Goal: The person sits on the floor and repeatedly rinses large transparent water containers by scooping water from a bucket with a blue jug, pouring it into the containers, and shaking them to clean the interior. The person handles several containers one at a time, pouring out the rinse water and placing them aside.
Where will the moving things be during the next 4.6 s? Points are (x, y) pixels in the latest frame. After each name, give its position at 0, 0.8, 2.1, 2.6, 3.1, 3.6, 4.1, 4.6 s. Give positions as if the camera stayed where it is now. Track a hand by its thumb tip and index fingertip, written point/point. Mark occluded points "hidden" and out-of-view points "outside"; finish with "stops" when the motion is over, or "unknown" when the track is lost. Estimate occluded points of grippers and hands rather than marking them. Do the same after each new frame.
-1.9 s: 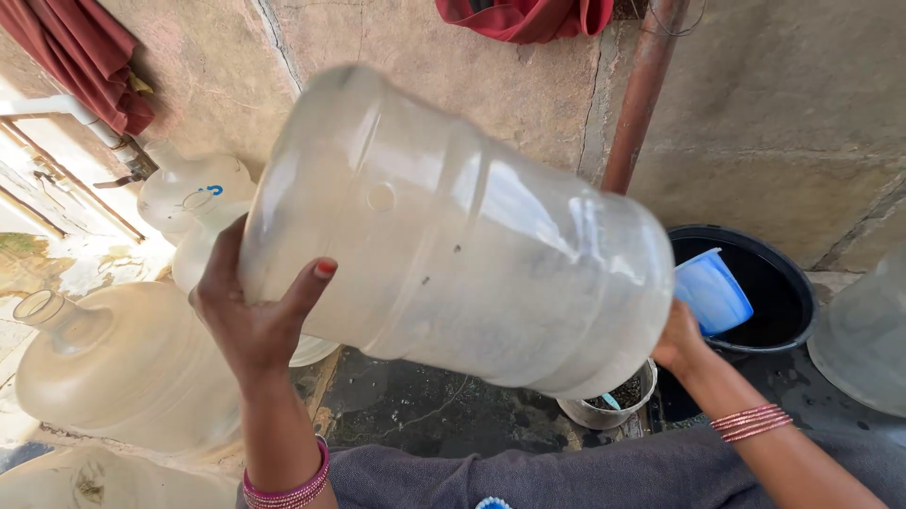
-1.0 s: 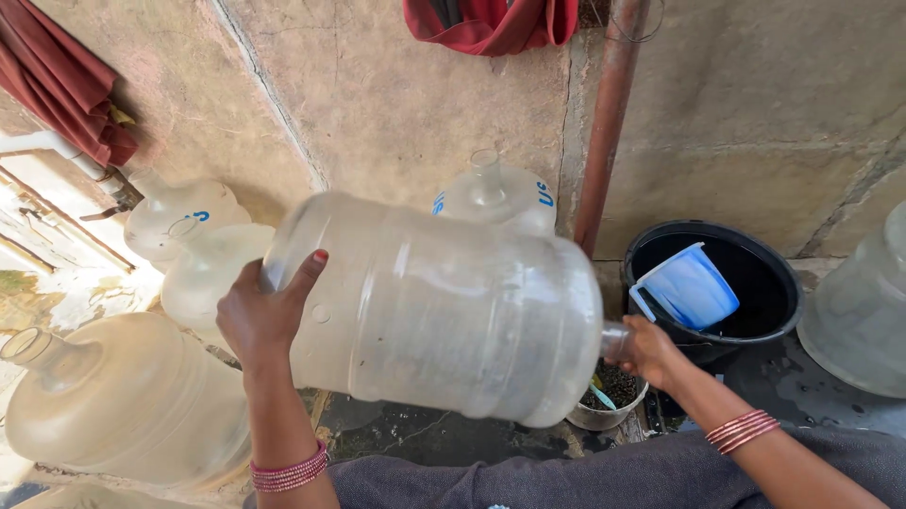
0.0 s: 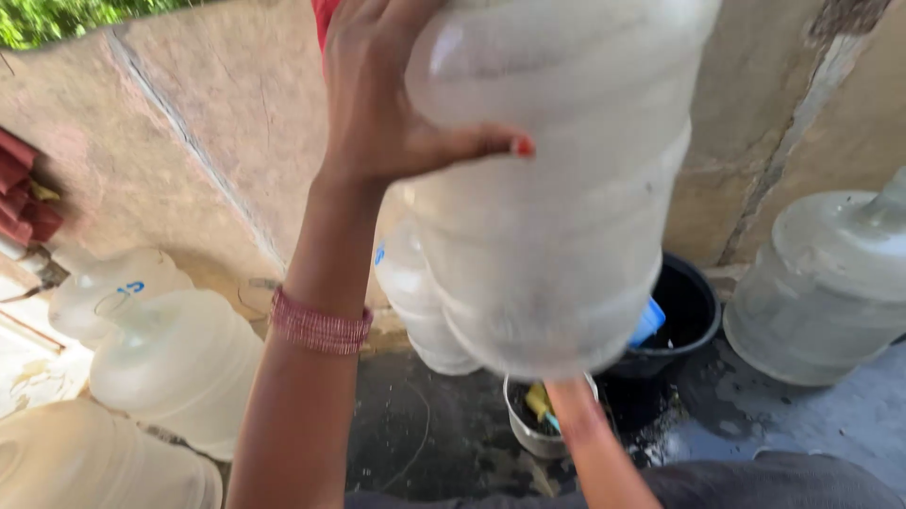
large clear plastic water container: (545, 170) (602, 262) (572, 176) (614, 186) (607, 141) (664, 222) (667, 225) (655, 241)
left hand: (527, 164)/(463, 17) (605, 315)/(565, 209) (561, 335)/(525, 297) (548, 334)/(541, 307) (516, 320)/(542, 310) (535, 366)/(552, 351) (525, 376)/(535, 371) (519, 363)/(538, 353)
right hand: (551, 308)/(545, 290) (560, 360)/(560, 341) (539, 376)/(544, 361) (577, 342)/(585, 323) (526, 299)/(533, 283) (546, 348)/(556, 329) (564, 374)/(574, 357) (563, 351)/(574, 332)

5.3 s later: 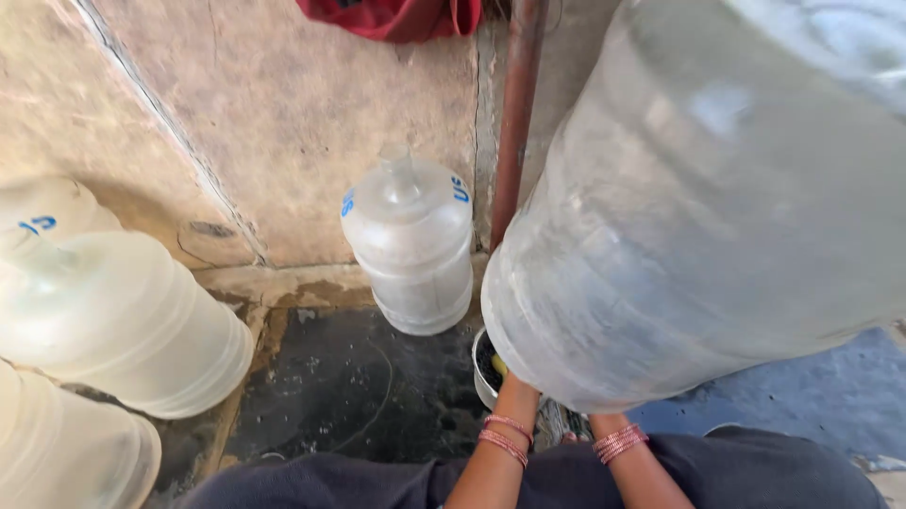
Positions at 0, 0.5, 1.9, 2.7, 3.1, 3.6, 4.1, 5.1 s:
large clear plastic water container: (701, 205) (643, 185) (597, 172) (544, 195) (528, 205) (591, 157) (628, 167) (601, 129)
left hand: (522, 312)/(552, 301) (504, 328)/(520, 318) (525, 317)/(541, 310) (510, 325)/(525, 318) (515, 306)/(536, 292) (516, 309)/(532, 308) (512, 296)/(531, 293) (527, 349)/(519, 335)
right hand: (560, 329)/(572, 314) (542, 333)/(555, 321) (529, 331)/(539, 313) (556, 316)/(564, 303) (549, 315)/(557, 303) (565, 300)/(572, 286) (555, 312)/(561, 301) (545, 282)/(551, 246)

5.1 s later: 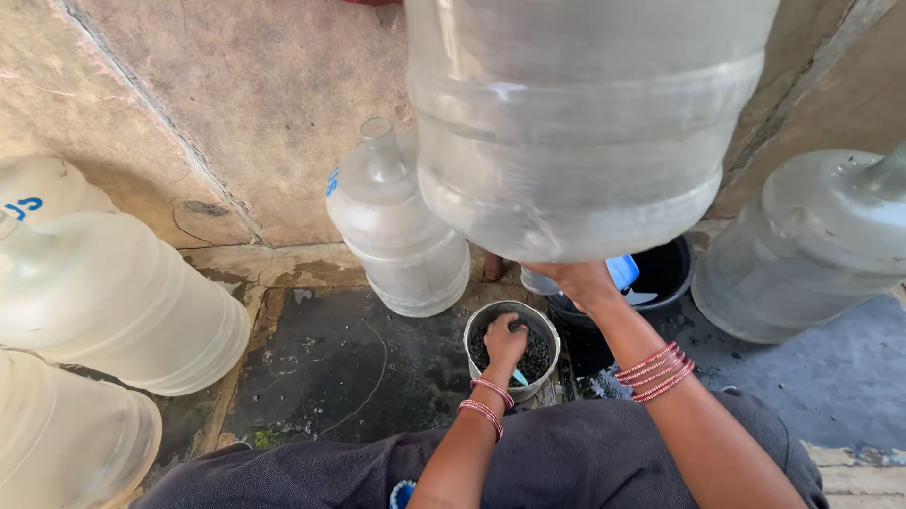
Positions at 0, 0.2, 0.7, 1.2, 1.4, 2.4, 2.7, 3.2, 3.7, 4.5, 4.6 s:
large clear plastic water container: (580, 99) (562, 94) (533, 137) (455, 175) (322, 213) (332, 331) (320, 323) (323, 320) (324, 308) stops
blue and white plastic jug: (620, 270) (620, 270) (620, 270) (620, 270) (620, 270) (620, 270) (620, 270) (583, 264) (603, 242) (594, 199) (594, 193)
left hand: (520, 328)/(513, 315) (505, 316)/(510, 321) (484, 293)/(506, 286) (513, 308)/(518, 301) (540, 330)/(526, 309) (413, 355)/(445, 340) (286, 314)/(285, 317) (285, 283)/(280, 273) (281, 285)/(282, 272) (303, 263)/(288, 268) (303, 258)/(291, 259)
right hand: (526, 261)/(532, 224) (531, 224)/(532, 207) (513, 307)/(521, 294) (507, 300)/(514, 282) (491, 293)/(501, 273) (313, 295)/(295, 243) (414, 272)/(425, 247) (573, 268)/(569, 231) (624, 215)/(632, 227) (587, 195)/(613, 184) (593, 185)/(619, 174)

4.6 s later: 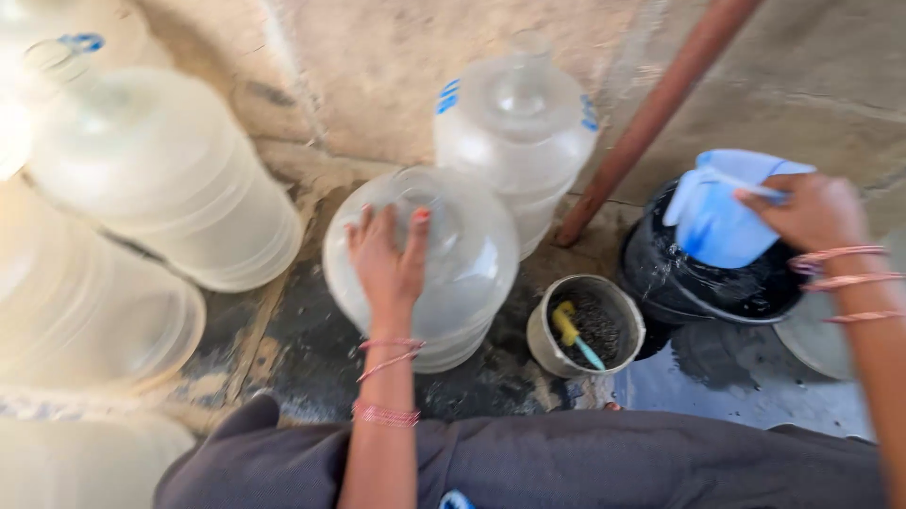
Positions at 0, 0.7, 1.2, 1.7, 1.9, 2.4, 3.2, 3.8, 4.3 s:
blue and white plastic jug: (731, 208) (514, 185) (540, 164) (502, 163) (500, 149) (588, 163) (680, 244) (698, 295) (698, 295)
left hand: (420, 215)/(393, 208) (430, 238)/(418, 198) (433, 240)/(421, 200) (433, 241)/(422, 201) (433, 241)/(422, 202) (437, 244)/(421, 200) (383, 250)/(363, 215) (358, 322)/(364, 314) (370, 337)/(373, 335)
right hand: (738, 200)/(768, 194) (508, 201)/(526, 157) (527, 188)/(557, 151) (496, 205)/(529, 165) (500, 203)/(531, 160) (583, 194)/(620, 166) (661, 274)/(689, 245) (471, 279)/(493, 200) (395, 225)/(425, 188)

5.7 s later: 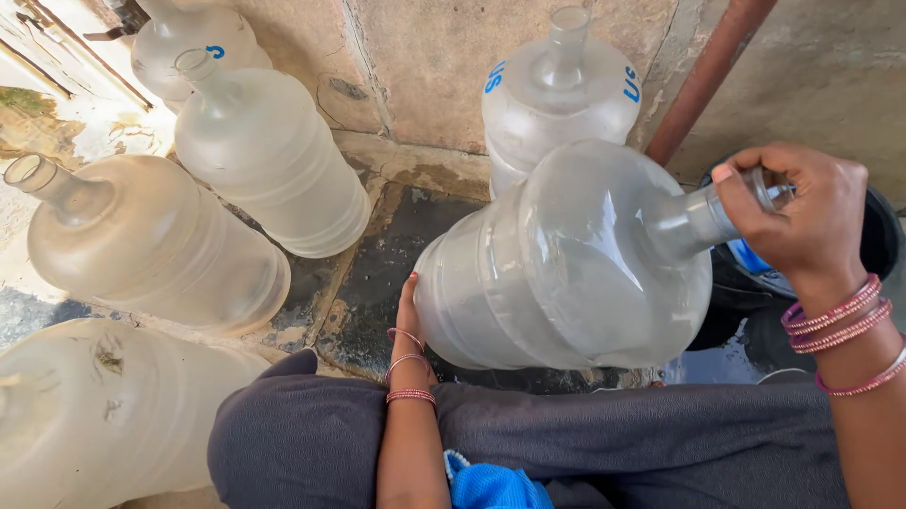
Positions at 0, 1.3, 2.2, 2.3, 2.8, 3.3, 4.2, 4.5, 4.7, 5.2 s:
large clear plastic water container: (559, 266) (566, 216) (533, 218) (525, 235) (560, 173) (526, 295) (499, 222) (476, 121) (497, 60) (464, 232)
left hand: (414, 274)/(436, 275) (336, 260)/(379, 234) (333, 281)/(357, 252) (359, 266)/(374, 260) (316, 282)/(346, 240) (388, 279)/(389, 305) (377, 148)/(319, 160) (212, 120)/(235, 93) (205, 133)/(221, 75) (342, 144)/(300, 161)
right hand: (727, 170)/(741, 172) outside (847, 142)/(825, 145) (770, 170)/(752, 174) outside (692, 208)/(701, 231) (714, 211)/(691, 240) (763, 170)/(729, 172) (788, 157)/(762, 147) (661, 251)/(640, 262)

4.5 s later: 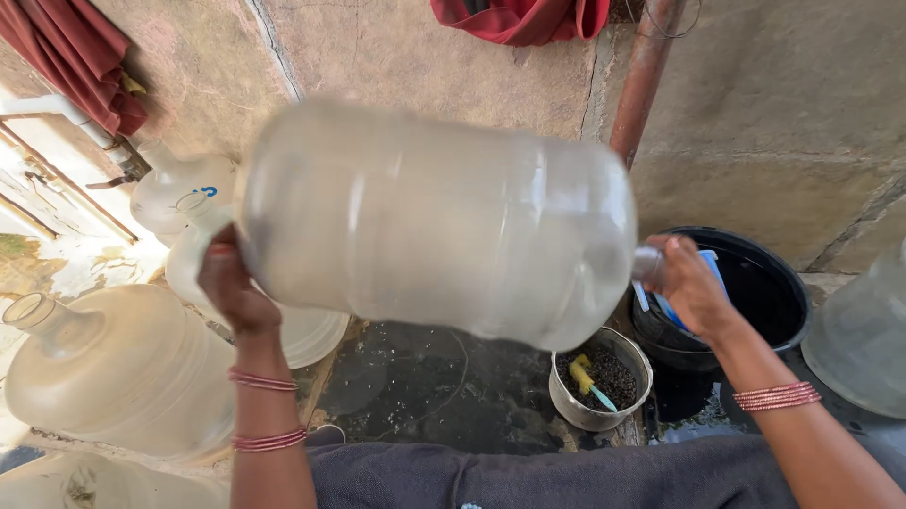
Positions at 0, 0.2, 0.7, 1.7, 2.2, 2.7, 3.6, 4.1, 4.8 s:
large clear plastic water container: (439, 226) (447, 184) (442, 318) (521, 172) (512, 180) (479, 209) (516, 110) (460, 167) (448, 201)
left hand: (230, 245)/(246, 223) (230, 256)/(240, 213) (332, 253)/(295, 270) unknown
right hand: (677, 243)/(653, 246) (691, 231)/(670, 225) (622, 318)/(607, 331) (520, 287)/(497, 276) unknown

